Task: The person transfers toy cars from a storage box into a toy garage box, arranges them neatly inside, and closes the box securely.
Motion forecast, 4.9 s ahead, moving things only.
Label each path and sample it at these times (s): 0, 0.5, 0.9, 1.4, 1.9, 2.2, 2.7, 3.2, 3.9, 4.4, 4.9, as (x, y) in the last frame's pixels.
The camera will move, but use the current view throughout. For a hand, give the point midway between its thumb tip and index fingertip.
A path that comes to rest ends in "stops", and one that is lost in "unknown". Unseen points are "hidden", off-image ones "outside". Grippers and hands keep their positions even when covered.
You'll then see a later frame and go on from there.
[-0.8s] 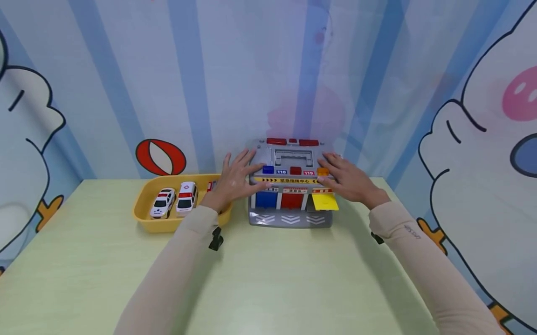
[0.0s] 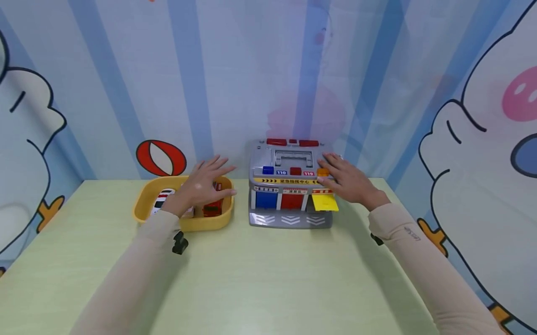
left hand: (238, 179) (209, 188) (203, 201) (203, 205) (202, 208) (203, 209) (203, 209) (203, 210) (204, 212) (202, 210) (198, 200)

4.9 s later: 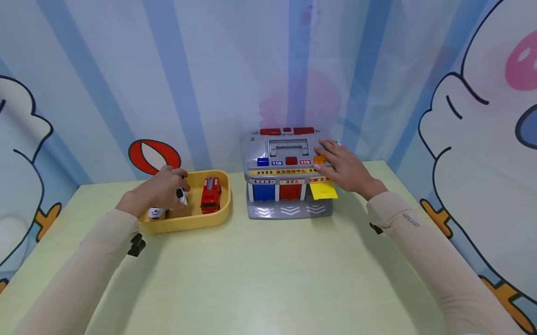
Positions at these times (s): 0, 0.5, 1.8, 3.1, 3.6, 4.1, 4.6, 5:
white toy ambulance: (181, 193) (181, 185) (237, 219) (298, 223) (308, 221) (318, 224) (324, 219) (321, 208)
left hand: (195, 198) (197, 191) (247, 228) (300, 232) (309, 229) (318, 226) (324, 221) (324, 218)

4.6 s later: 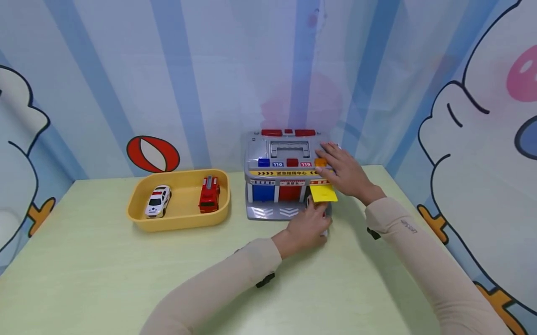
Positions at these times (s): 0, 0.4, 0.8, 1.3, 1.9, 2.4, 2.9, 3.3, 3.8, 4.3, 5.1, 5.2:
white toy ambulance: (323, 221) (320, 211) (319, 208) (319, 206) (318, 204) (317, 203) hidden hidden hidden hidden hidden hidden
left hand: (323, 223) (322, 221) (322, 221) (319, 220) (309, 220) (311, 221) (315, 224) unknown

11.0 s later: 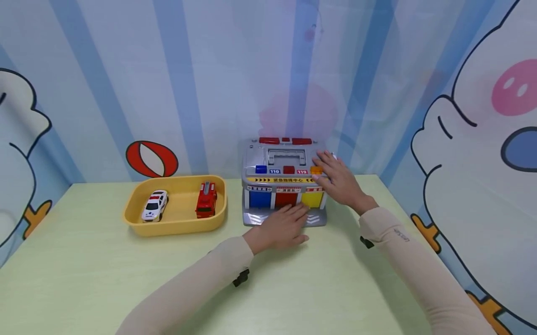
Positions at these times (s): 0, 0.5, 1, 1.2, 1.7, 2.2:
left hand: (305, 222) (300, 222) (281, 195) (271, 183) (260, 166) unknown

